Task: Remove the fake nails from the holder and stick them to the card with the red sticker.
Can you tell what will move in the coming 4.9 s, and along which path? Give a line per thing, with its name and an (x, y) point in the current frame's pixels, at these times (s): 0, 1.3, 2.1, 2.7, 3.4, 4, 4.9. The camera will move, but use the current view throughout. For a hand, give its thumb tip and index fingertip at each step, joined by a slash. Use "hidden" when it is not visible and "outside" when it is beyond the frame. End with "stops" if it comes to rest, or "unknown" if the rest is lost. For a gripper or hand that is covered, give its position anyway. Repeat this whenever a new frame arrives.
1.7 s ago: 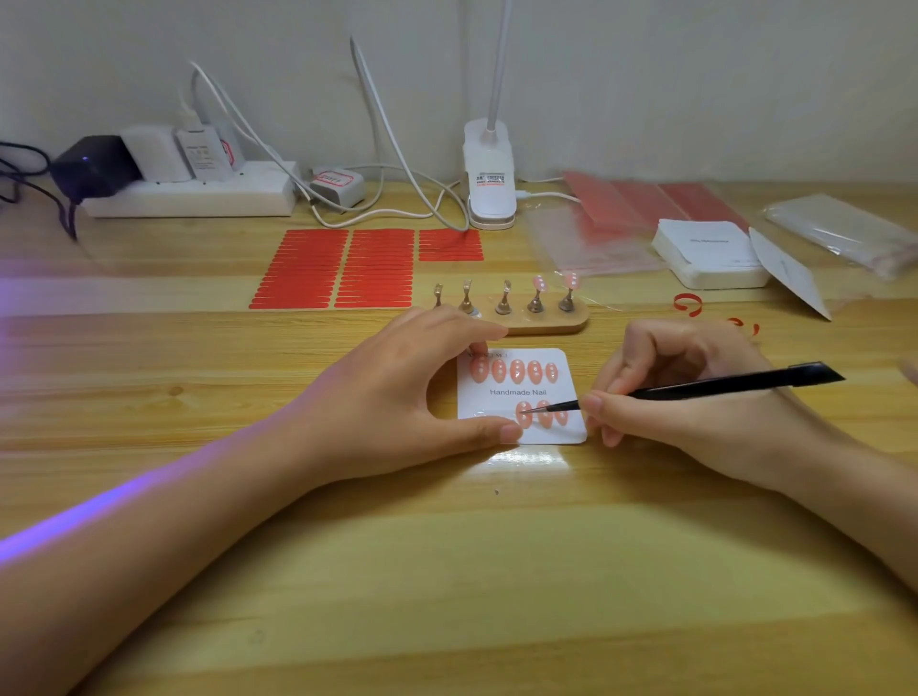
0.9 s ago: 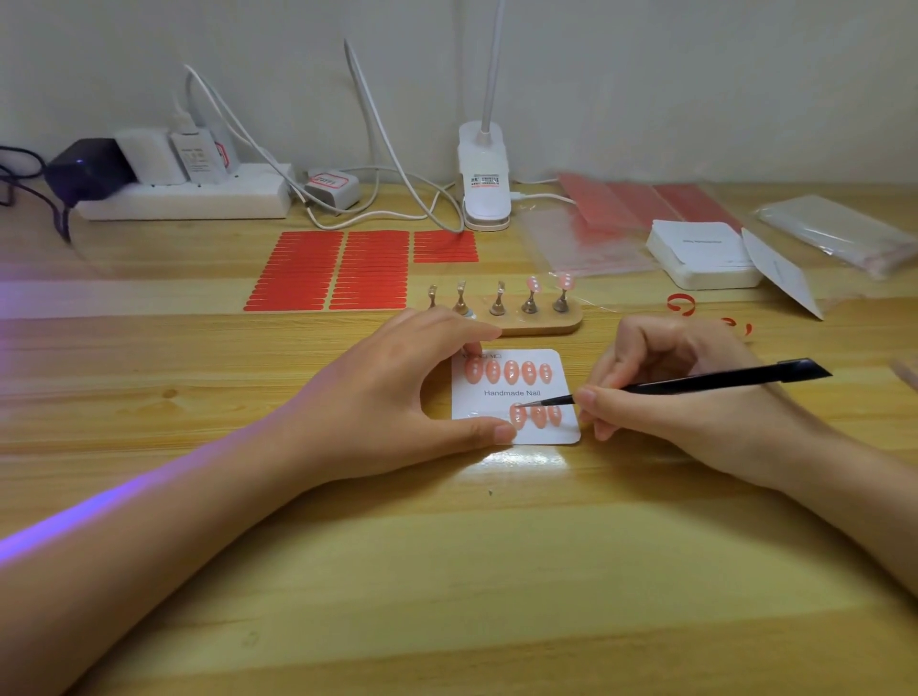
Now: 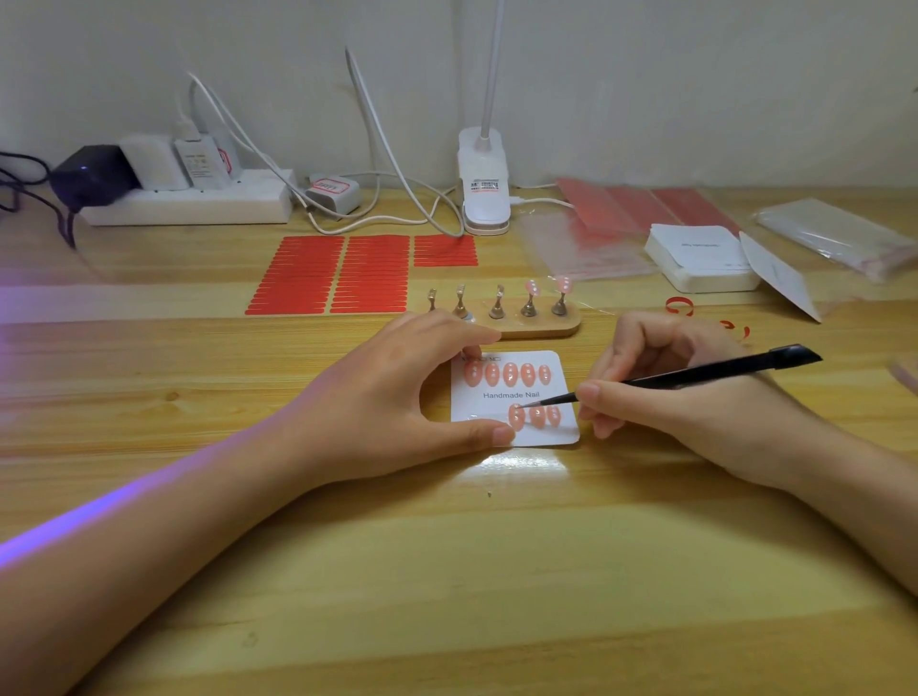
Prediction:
black tweezers: (678, 377) (738, 331) (719, 285) (575, 310) (567, 290) (550, 255) (568, 249)
left hand: (519, 437)/(519, 329) (528, 357)/(523, 280) (538, 303)/(539, 241) (548, 294)/(539, 250) (537, 304)/(536, 256) (534, 302)/(528, 255) (531, 298)/(521, 250)
right hand: (582, 401)/(605, 399) (662, 303)/(659, 299) (626, 229)/(607, 217) (527, 293)/(544, 274) (525, 262)/(550, 254) (537, 263)/(541, 244) (524, 278)/(546, 239)

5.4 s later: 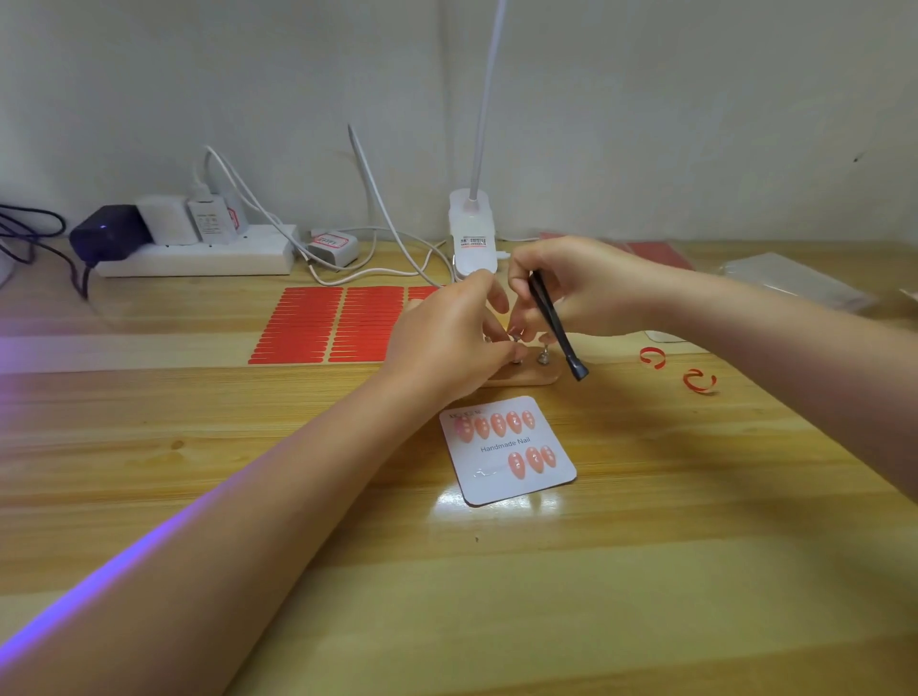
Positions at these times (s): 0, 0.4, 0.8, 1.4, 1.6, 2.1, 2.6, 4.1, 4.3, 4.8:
black tweezers: (551, 313) (552, 325) (548, 323) (541, 320) (542, 293) (584, 317) (568, 331) (638, 308) (631, 340) (592, 402)
pink fake nail: (516, 330) hidden hidden hidden hidden (534, 305) (531, 315) (582, 283) (571, 309) (529, 353)
left hand: (532, 343)/(509, 307) (517, 343)/(509, 310) (521, 345)/(508, 310) (519, 347)/(501, 320) (516, 344)/(500, 318) (540, 320)/(519, 312) (553, 341)/(531, 338) (535, 358)/(535, 316) (540, 306)/(530, 325) (535, 358)/(543, 383)
right hand: (522, 318)/(528, 304) (512, 331)/(533, 310) (517, 322)/(529, 304) (515, 332)/(526, 306) (513, 299)/(526, 278) (533, 306)/(573, 286) (527, 315)/(559, 302) (592, 273)/(633, 274) (577, 301)/(620, 302) (538, 355)/(568, 362)

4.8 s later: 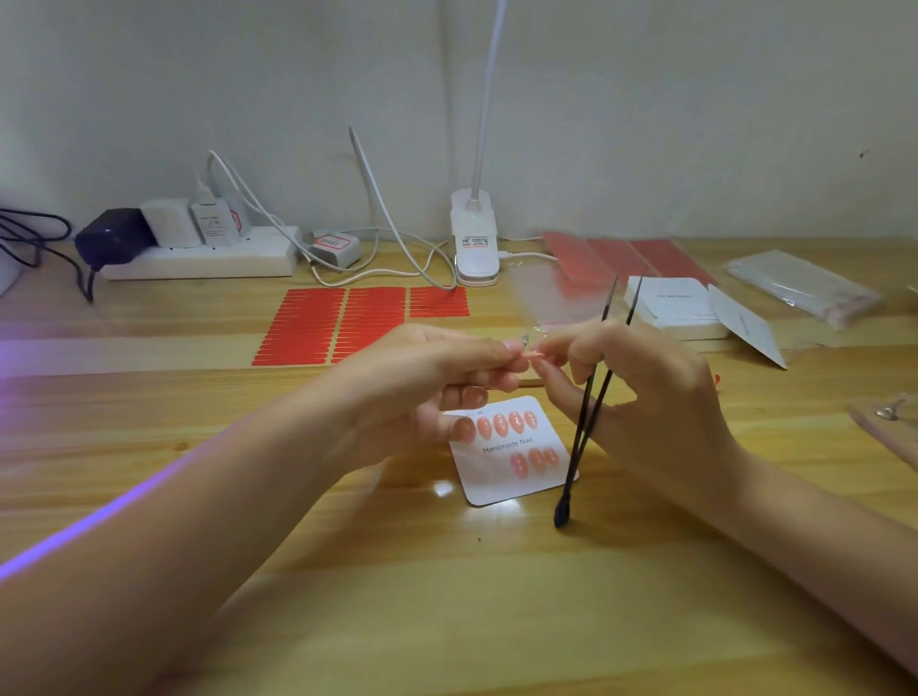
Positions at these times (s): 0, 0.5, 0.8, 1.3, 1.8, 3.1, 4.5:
black tweezers: (594, 402) (595, 421) (592, 437) (572, 479) (562, 483) (568, 498) (567, 479)
pink fake nail: (531, 353) (513, 384) (513, 403) (503, 458) (498, 459) stops
left hand: (536, 359)/(544, 383) (515, 379)/(523, 406) (499, 385)/(503, 397) (495, 477)/(498, 394) stops
right hand: (539, 355)/(570, 362) (517, 397)/(570, 376) (509, 417)/(565, 391) (496, 468)/(542, 441) (494, 474)/(535, 445) (496, 470)/(527, 463) (493, 465)/(543, 442)

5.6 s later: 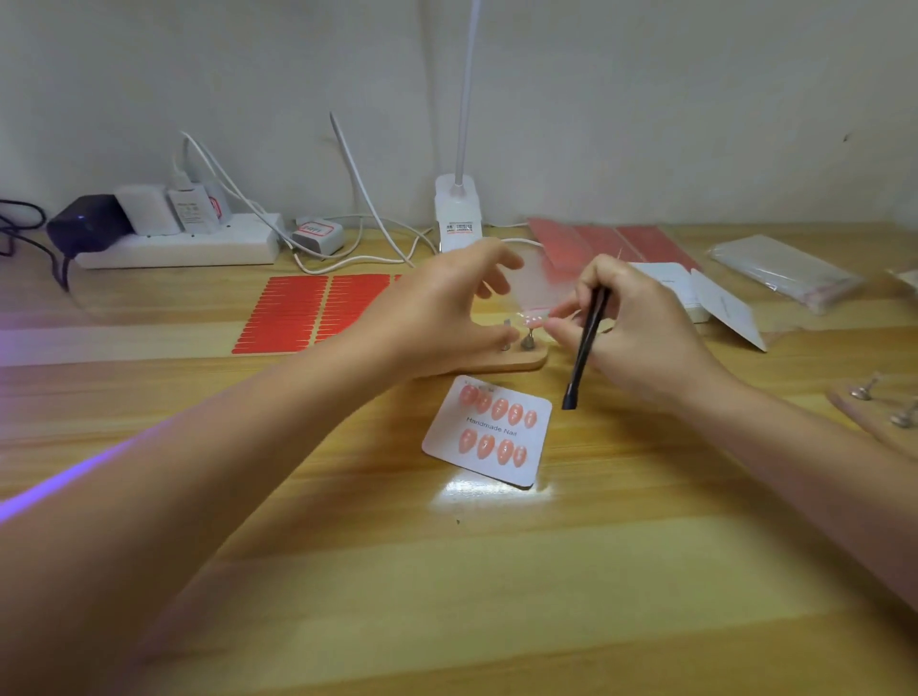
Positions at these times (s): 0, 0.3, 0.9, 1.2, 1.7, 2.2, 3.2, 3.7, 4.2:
black tweezers: (590, 329) (576, 337) (568, 336) (566, 341) (599, 299) (607, 360) (518, 468) (518, 483) (522, 469)
pink fake nail: (534, 321) (533, 322) (530, 318) (530, 322) (561, 296) (545, 320) (465, 422) (463, 431) (457, 433)
left hand: (522, 335)/(526, 266) (538, 345)/(546, 281) (539, 330)/(536, 292) (537, 329)/(532, 294) (536, 334)/(531, 298) (466, 387)/(488, 359) (463, 449)/(475, 366) stops
right hand: (537, 323)/(586, 311) (526, 325)/(568, 317) (522, 327)/(555, 312) (524, 325)/(555, 318) (563, 282)/(596, 284) (548, 313)/(589, 322) (470, 412)/(488, 418) (469, 413)/(493, 424) (459, 438)/(484, 422)

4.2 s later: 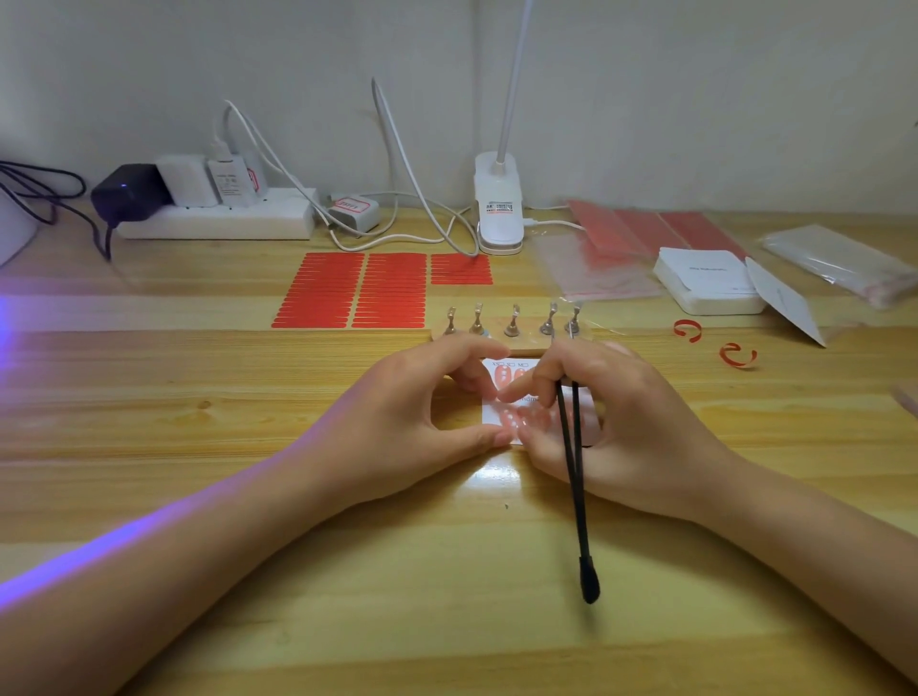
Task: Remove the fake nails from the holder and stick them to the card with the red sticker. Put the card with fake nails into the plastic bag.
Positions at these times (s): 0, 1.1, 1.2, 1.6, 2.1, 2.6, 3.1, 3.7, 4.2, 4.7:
black tweezers: (574, 456) (567, 447) (567, 448) (570, 453) (743, 251) (705, 335) (713, 361) stops
clear plastic bag: (595, 267) (595, 267) (595, 267) (595, 267) (595, 267) (595, 267) (595, 267) (595, 267) (595, 263) (624, 266)
left hand: (518, 435)/(524, 346) (515, 439)/(498, 392) (519, 438)/(505, 404) (523, 437)/(522, 415) (520, 440)/(524, 419) (526, 437)/(522, 422) (523, 442)/(525, 402) (519, 429)/(533, 370) (515, 406)/(533, 360) (510, 349)/(522, 287)
right hand: (508, 421)/(539, 406) (496, 421)/(543, 398) (494, 421)/(545, 401) (499, 426)/(544, 407) (720, 253)/(722, 236) (693, 326)/(709, 326) (716, 351)/(700, 348) (629, 283)/(601, 284) (636, 279)/(611, 284) (622, 269)/(654, 274)

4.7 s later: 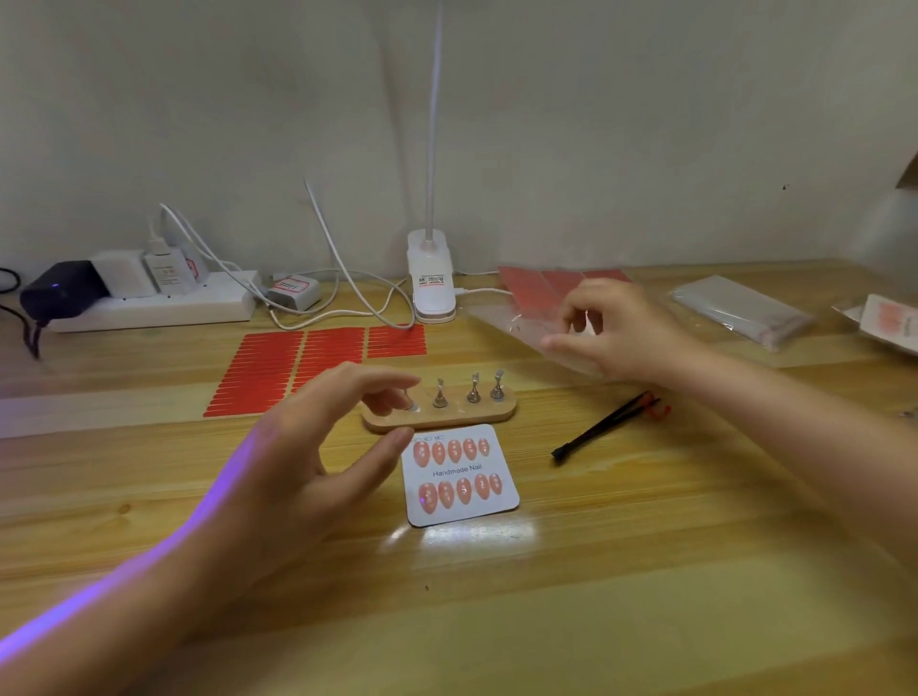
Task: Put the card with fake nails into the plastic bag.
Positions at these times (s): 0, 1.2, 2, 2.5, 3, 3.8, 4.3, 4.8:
clear plastic bag: (538, 333) (558, 357) (360, 517) (353, 511) (353, 532) hidden hidden hidden
left hand: (411, 437)/(424, 376) (548, 259)/(531, 223) (413, 460)/(410, 482) (365, 471)/(407, 406) (376, 518)/(386, 467) unknown
right hand: (535, 337)/(562, 341) (617, 295)/(616, 311) (418, 447)/(430, 455) (387, 465)/(414, 459) (371, 471)/(396, 476) unknown

